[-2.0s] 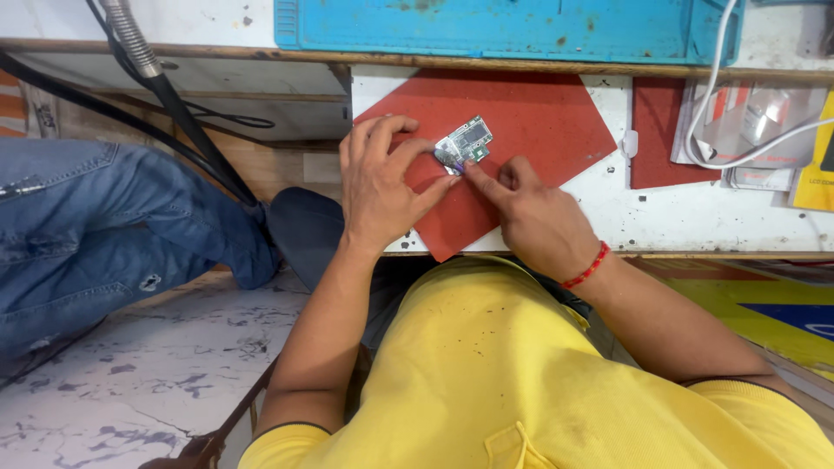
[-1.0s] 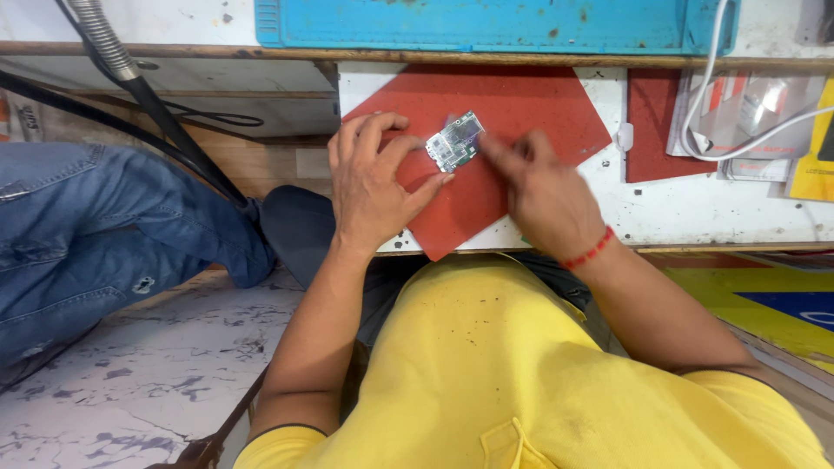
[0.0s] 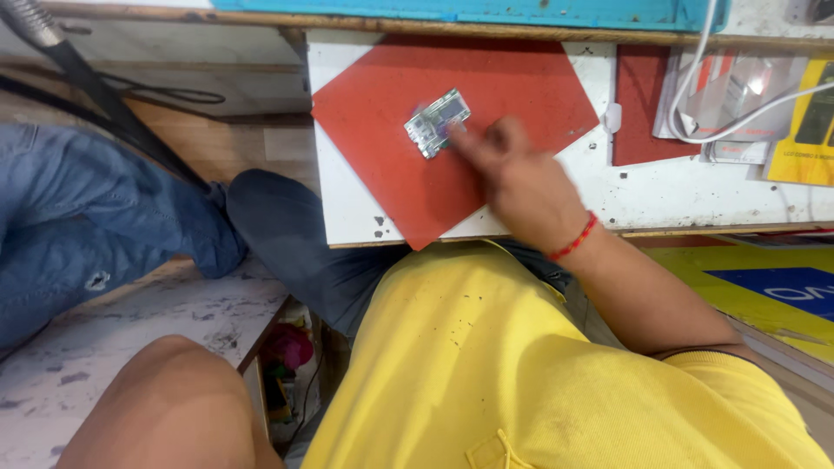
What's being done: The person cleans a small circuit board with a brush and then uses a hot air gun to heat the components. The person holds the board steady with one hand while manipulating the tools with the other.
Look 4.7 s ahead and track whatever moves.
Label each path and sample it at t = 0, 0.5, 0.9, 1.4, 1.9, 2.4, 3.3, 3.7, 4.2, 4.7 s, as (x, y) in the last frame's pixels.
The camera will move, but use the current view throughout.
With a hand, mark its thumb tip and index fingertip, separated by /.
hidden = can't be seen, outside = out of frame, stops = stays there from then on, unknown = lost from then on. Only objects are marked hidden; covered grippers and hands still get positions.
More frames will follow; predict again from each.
small green circuit board: (437, 122) (437, 122) (437, 122) (433, 118) (441, 100) (432, 110) (419, 112) (423, 161) stops
purple toothbrush: (444, 128) (469, 120) (464, 140) (440, 140) (445, 133) (448, 137) (476, 75) (538, 84) (536, 107) hidden
black hot air gun with hose: (31, 21) (31, 21) (31, 21) hidden hidden hidden hidden hidden outside (462, 95)
left hand: (445, 306)/(412, 255) (443, 298)/(408, 229) (440, 165)/(409, 92) (429, 158)/(397, 104) (427, 162)/(396, 107) (436, 139)/(394, 71) (435, 146)/(403, 115) (144, 0)/outside outside (480, 217)/(431, 213)
right hand: (498, 166)/(451, 123) (506, 165)/(479, 125) (504, 172)/(469, 127) (492, 153)/(448, 128) (501, 161)/(457, 131) (484, 160)/(439, 118) (515, 133)/(480, 93) (546, 115)/(547, 84) (522, 133)/(547, 81) (494, 120)/(525, 71)

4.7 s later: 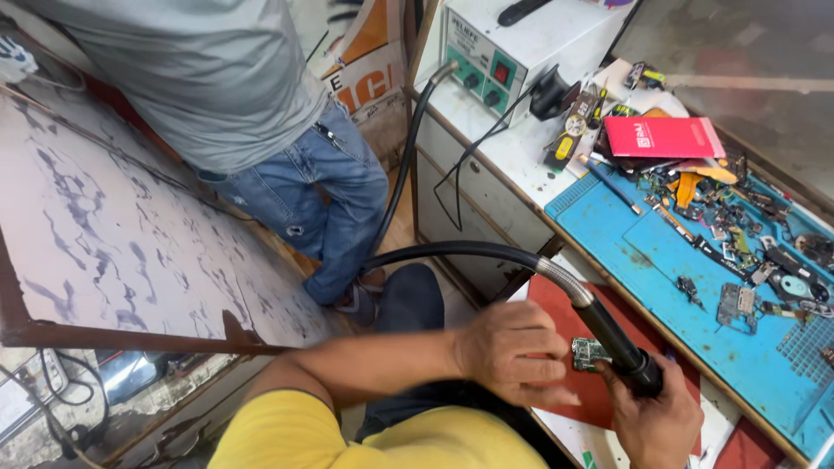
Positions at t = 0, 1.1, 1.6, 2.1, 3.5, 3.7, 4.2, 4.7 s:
small green circuit board: (590, 354) (596, 334) (585, 305) (586, 302) (587, 321) stops
black hot air gun with hose: (607, 331) (502, 308) (486, 291) (475, 271) (476, 297) stops
left hand: (580, 392)/(560, 361) (563, 324)/(568, 317) (546, 296)/(547, 289) (531, 279)/(532, 281) (533, 298)/(532, 291) (535, 305)/(532, 292) stops
right hand: (602, 365)/(642, 358) (609, 369)/(617, 339) (580, 342)/(598, 307) (584, 337)/(591, 306) (585, 335)/(591, 314) stops

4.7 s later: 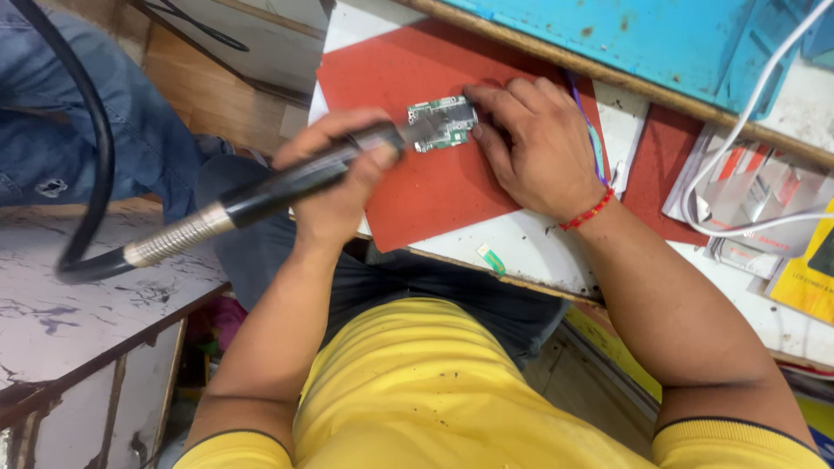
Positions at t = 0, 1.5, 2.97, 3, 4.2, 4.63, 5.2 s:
black hot air gun with hose: (297, 181) (289, 187) (303, 178) (306, 183) (290, 175) (281, 171) (270, 172)
left hand: (383, 141)/(369, 112) (368, 151)/(364, 139) (385, 146)/(371, 127) (388, 148)/(372, 126) (369, 137)/(357, 121) (368, 131)/(360, 118) (343, 122)/(344, 115)
right hand: (479, 128)/(472, 93) (479, 146)/(476, 107) (478, 136)/(471, 99) stops

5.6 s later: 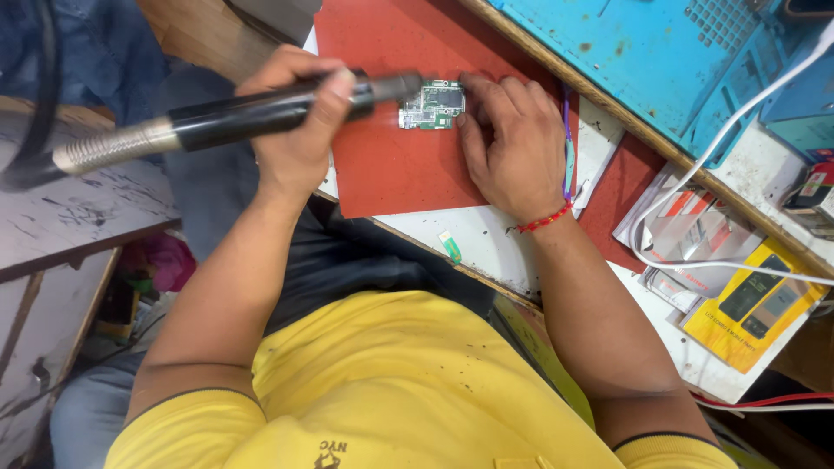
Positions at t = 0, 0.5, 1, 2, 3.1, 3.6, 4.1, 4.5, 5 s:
black hot air gun with hose: (254, 115) (278, 102) (279, 117) (282, 130) (271, 130) (272, 125) (263, 123) (274, 123) (282, 129)
left hand: (350, 86)/(345, 76) (364, 92)/(354, 72) (367, 106)/(355, 79) (371, 110)/(354, 77) (359, 120)/(346, 90) (365, 112)/(351, 84) (355, 103)/(341, 82) (358, 106)/(344, 77) (367, 111)/(352, 86)

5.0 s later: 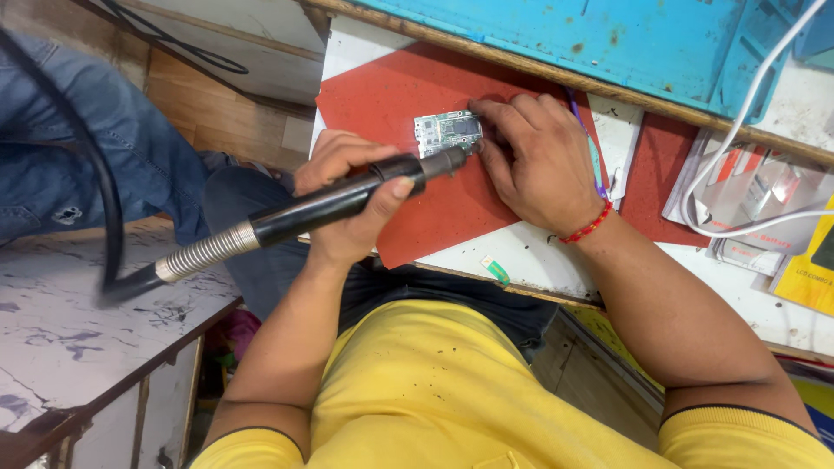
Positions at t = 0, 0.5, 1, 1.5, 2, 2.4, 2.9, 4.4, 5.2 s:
black hot air gun with hose: (323, 206) (318, 207) (310, 207) (310, 204) (308, 198) (317, 195) (322, 200) (318, 200) (300, 192)
left hand: (395, 169)/(376, 148) (395, 167)/(373, 143) (387, 175)/(371, 151) (382, 164)/(367, 146) (385, 166)/(371, 147) (390, 161)/(373, 140) (390, 164)/(373, 146) (385, 165)/(370, 145) (379, 160)/(366, 142)

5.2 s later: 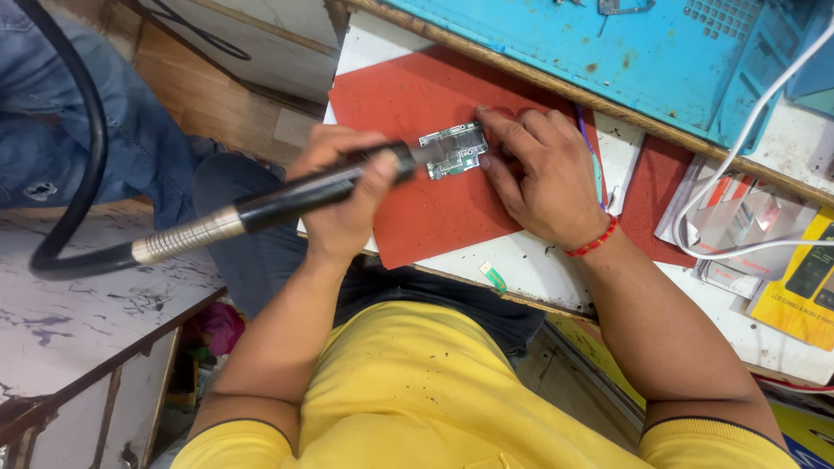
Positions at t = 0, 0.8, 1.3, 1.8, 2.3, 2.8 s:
black hot air gun with hose: (313, 191) (305, 187) (318, 190) (330, 196) (336, 202) (329, 200)
left hand: (394, 164)/(381, 146) (390, 160)/(374, 138) (401, 165)/(380, 143) stops

